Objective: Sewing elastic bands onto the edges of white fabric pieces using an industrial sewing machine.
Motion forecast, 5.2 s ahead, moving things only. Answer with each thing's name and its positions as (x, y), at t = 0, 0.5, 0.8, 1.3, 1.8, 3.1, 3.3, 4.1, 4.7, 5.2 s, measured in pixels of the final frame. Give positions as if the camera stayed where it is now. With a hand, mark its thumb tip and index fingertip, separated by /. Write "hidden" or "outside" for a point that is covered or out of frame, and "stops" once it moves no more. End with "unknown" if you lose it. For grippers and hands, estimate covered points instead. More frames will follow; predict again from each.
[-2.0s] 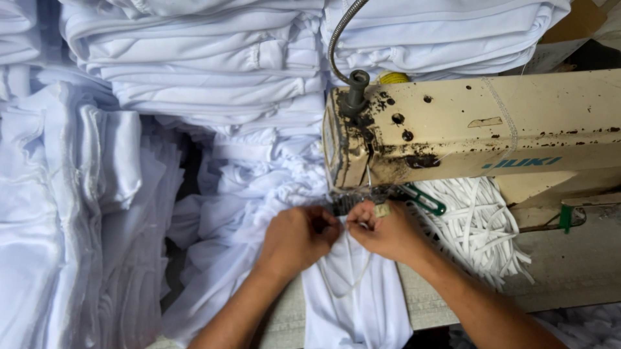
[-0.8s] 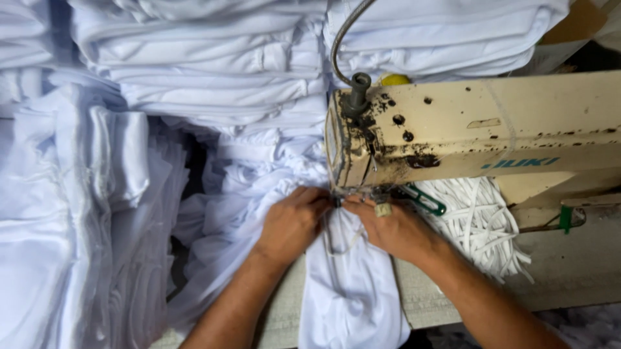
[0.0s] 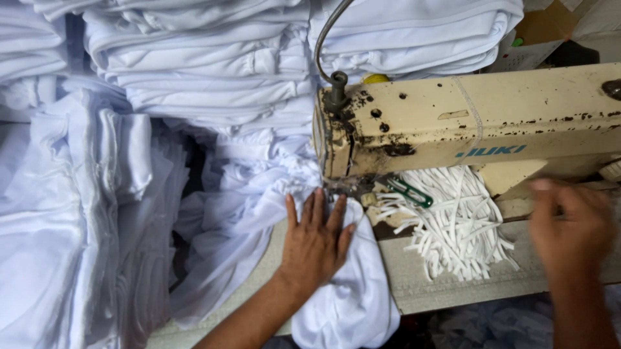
white fabric garment piece: (344, 271) (312, 265) (313, 263) (313, 264) (312, 272) (278, 288) (276, 285) (277, 238) (283, 243) (265, 238)
white elastic band: hidden hidden hidden hidden hidden (340, 264) (340, 260) (333, 220) (342, 241) (332, 252)
left hand: (356, 227)/(345, 192) (321, 221)/(325, 211) (323, 217)/(334, 210) (329, 222)/(338, 217) (319, 253)/(329, 225) outside/(357, 323) (347, 346)/(342, 324) (308, 224)/(320, 214) (353, 313)/(348, 303) (330, 251)/(330, 242)
right hand: (539, 188)/(527, 184) (397, 189)/(406, 195) (384, 206)/(400, 185) (353, 209)/(360, 212) (385, 197)/(400, 189) (359, 319)/(352, 282) (357, 329)/(345, 323) (342, 258)/(337, 258) (332, 324)/(330, 308) (329, 305)/(329, 304)

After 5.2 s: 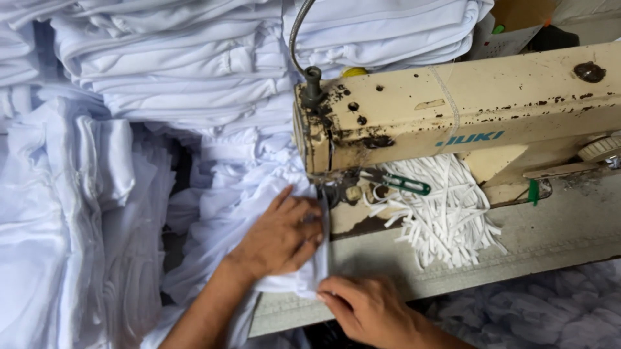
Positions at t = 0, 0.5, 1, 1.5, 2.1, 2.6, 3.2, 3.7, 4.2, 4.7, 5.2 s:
white fabric garment piece: (257, 233) (270, 266) (260, 244) (254, 235) (256, 226) (273, 268) (260, 246) (255, 227) (261, 250) (258, 232) (255, 211)
white elastic band: (324, 242) (335, 249) (329, 237) (320, 210) (324, 216) (335, 251) (327, 238) (321, 205) (325, 239) (327, 231) (318, 210)
left hand: (322, 242)/(322, 233) (339, 331)/(353, 312) (315, 268)/(336, 247) (293, 219)/(308, 206) (340, 251)/(329, 237) (338, 332)/(351, 317) (315, 263)/(335, 242) (289, 221)/(300, 209) (333, 314)/(323, 318) (318, 256)/(330, 238) (287, 247)/(295, 247)
right hand: (323, 295)/(322, 294) (352, 307)/(344, 277) (344, 311)/(337, 308) (327, 234)/(321, 234) (319, 321)/(323, 303) (353, 297)/(350, 250) (340, 316)/(335, 313) (325, 237)/(322, 239) (343, 341)/(336, 321) (342, 307)/(334, 303) (326, 233)/(315, 233)

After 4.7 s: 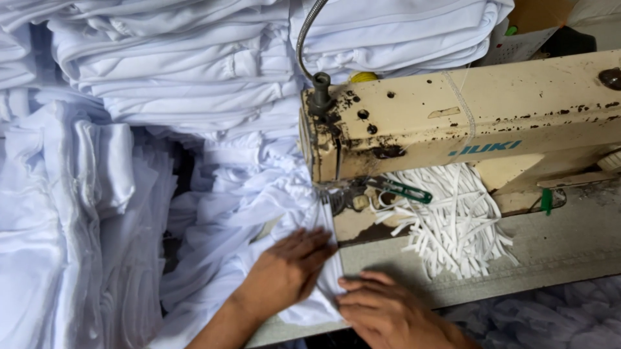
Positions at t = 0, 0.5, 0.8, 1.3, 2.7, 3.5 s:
white fabric garment piece: (262, 238) (259, 216) (261, 240) (254, 234) outside hidden
white elastic band: (333, 238) (323, 216) (334, 244) (332, 228) hidden hidden
left hand: (323, 264)/(336, 245) (292, 254)/(300, 254) (343, 300)/(326, 299) (320, 268)/(337, 251) outside outside
right hand: (347, 318)/(339, 313) (331, 240)/(321, 240) (347, 333)/(342, 325) (346, 304)/(334, 298) unknown

